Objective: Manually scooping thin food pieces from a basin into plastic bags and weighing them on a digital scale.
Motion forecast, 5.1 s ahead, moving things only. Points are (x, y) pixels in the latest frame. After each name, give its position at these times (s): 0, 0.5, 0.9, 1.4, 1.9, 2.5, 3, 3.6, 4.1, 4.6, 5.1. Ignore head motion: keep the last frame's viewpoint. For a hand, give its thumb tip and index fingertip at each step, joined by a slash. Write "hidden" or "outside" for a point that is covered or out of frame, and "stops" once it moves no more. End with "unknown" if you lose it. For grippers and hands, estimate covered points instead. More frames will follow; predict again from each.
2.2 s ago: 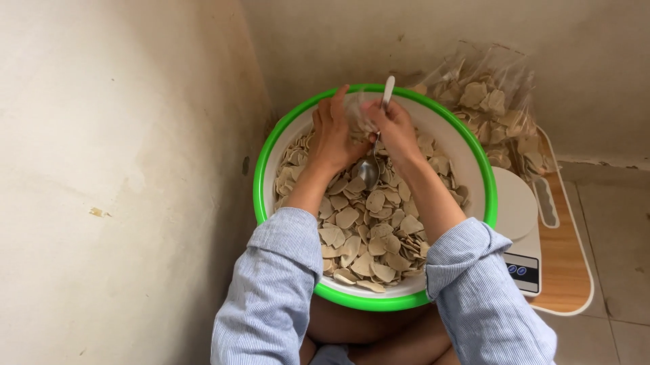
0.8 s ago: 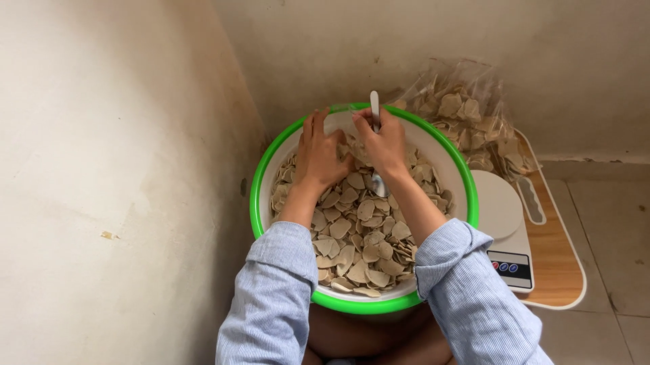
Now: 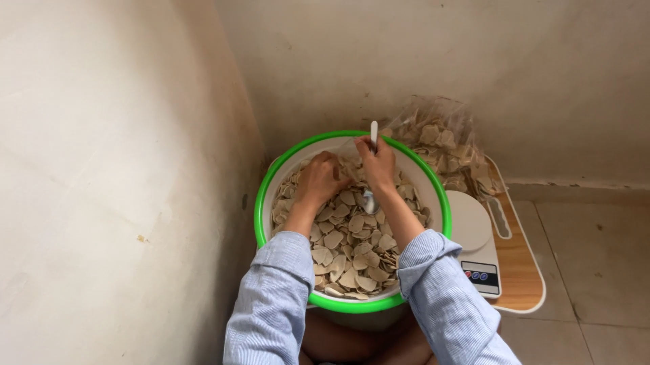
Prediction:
metal spoon: (372, 172) (373, 172) (375, 176) (369, 170) (367, 164) (380, 138) (370, 149) (375, 149) (371, 155) (372, 174) (371, 165)
small clear plastic bag: (350, 165) (351, 160) (352, 162) (351, 160) (345, 152) (345, 153) (339, 144) stops
left hand: (349, 180)/(333, 181) (350, 175)/(339, 171) (357, 176)/(344, 146) (358, 187)/(339, 139) (351, 175)/(333, 143) (352, 174)/(328, 146) (340, 173)/(324, 146) stops
right hand: (360, 142)/(358, 142) (364, 138)/(361, 140) (370, 141)/(364, 145) (370, 134)/(366, 141) (376, 122)/(356, 133) (393, 119)/(385, 127) (385, 123)/(377, 138) (389, 125)/(381, 141) (385, 124)/(378, 144) (370, 136)/(369, 157) (388, 125)/(379, 146)

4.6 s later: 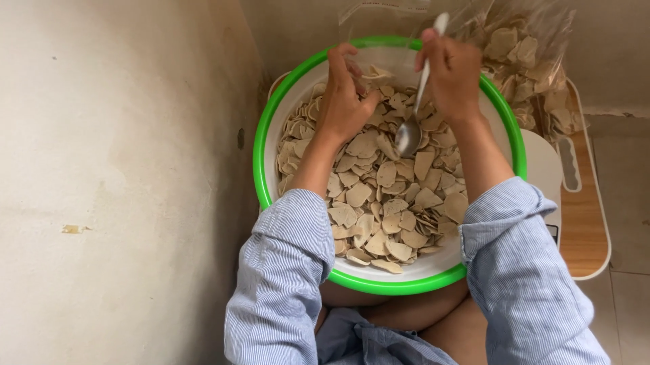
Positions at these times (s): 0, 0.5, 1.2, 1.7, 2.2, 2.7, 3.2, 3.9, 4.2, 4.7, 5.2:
metal spoon: (419, 97) (425, 83) (413, 82) (408, 84) (395, 105) (402, 92) (386, 129) (401, 108) (379, 131) (381, 131) (369, 153)
right hand: (429, 35)/(418, 71) (471, 14)/(442, 53) (430, 28)/(422, 59) (418, 36)/(413, 62) (402, 53)/(399, 86) (426, 32)/(416, 67) (394, 72)/(391, 102) (423, 37)/(406, 77) (388, 79)/(381, 108) (384, 83)/(381, 111) (371, 106)/(376, 139)

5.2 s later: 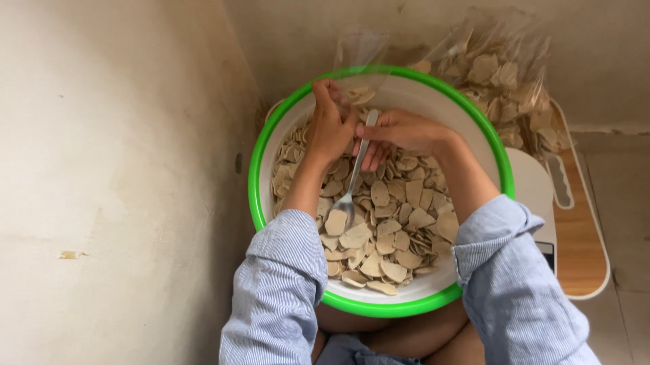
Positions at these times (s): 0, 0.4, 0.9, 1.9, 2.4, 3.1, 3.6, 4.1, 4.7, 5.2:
metal spoon: (355, 174) (366, 162) (417, 91) (437, 75) (436, 88) (414, 88) (394, 90) (400, 98) (402, 95) (385, 92)
small clear plastic bag: (360, 73) (359, 73) (364, 79) (363, 81) (355, 74) (337, 70) (337, 67) (333, 64) (344, 70) (342, 69)
thin beige chip: (336, 222) (345, 214) (365, 132) (349, 108) (346, 103) (337, 101) stops
left hand: (350, 110)/(335, 85) (351, 108)/(339, 89) (361, 111)/(347, 94) (360, 113)/(343, 93) (357, 108)/(341, 94) (357, 107)/(347, 87) stops
right hand: (355, 130)/(362, 160) (367, 107)/(374, 141) (488, 20)/(455, 57) (532, 30)/(488, 53) (533, 34)/(486, 58) (455, 39)/(434, 57) (397, 76)/(393, 84) (422, 54)/(409, 83) (425, 56)/(409, 84) (402, 73)/(390, 83)

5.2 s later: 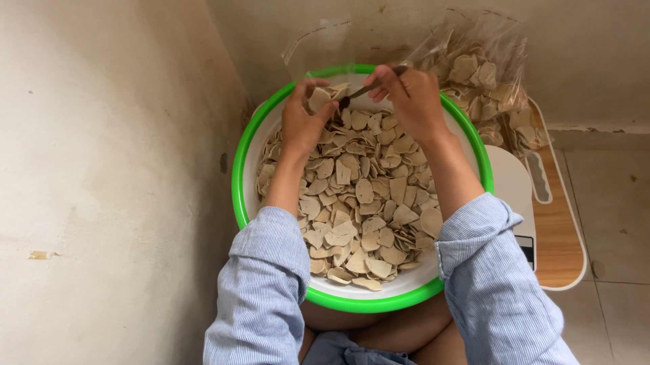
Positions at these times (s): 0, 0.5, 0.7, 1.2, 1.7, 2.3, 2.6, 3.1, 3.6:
metal spoon: (366, 89) (388, 93) (380, 103) (354, 147) (391, 77) (399, 81) (387, 90) (375, 102) (379, 92)
small clear plastic bag: (323, 67) (322, 64) (326, 67) (332, 72) (338, 79) (330, 74) (320, 65) stops
thin beige chip: hidden (337, 154) (337, 154) (335, 191) (349, 97) (343, 83) stops
left hand: (337, 108)/(329, 85) (336, 106)/(328, 84) (338, 110)/(331, 87) (338, 107)/(333, 87) (340, 120)/(336, 97) (339, 112)/(333, 89) stops
right hand: (382, 70)/(370, 81) (424, 42)/(400, 74) (412, 48)/(392, 81) (368, 94)/(362, 119) (450, 36)/(425, 56) (469, 33)/(435, 54) (433, 38)/(400, 71) (411, 50)/(389, 81) (415, 49)/(393, 77)

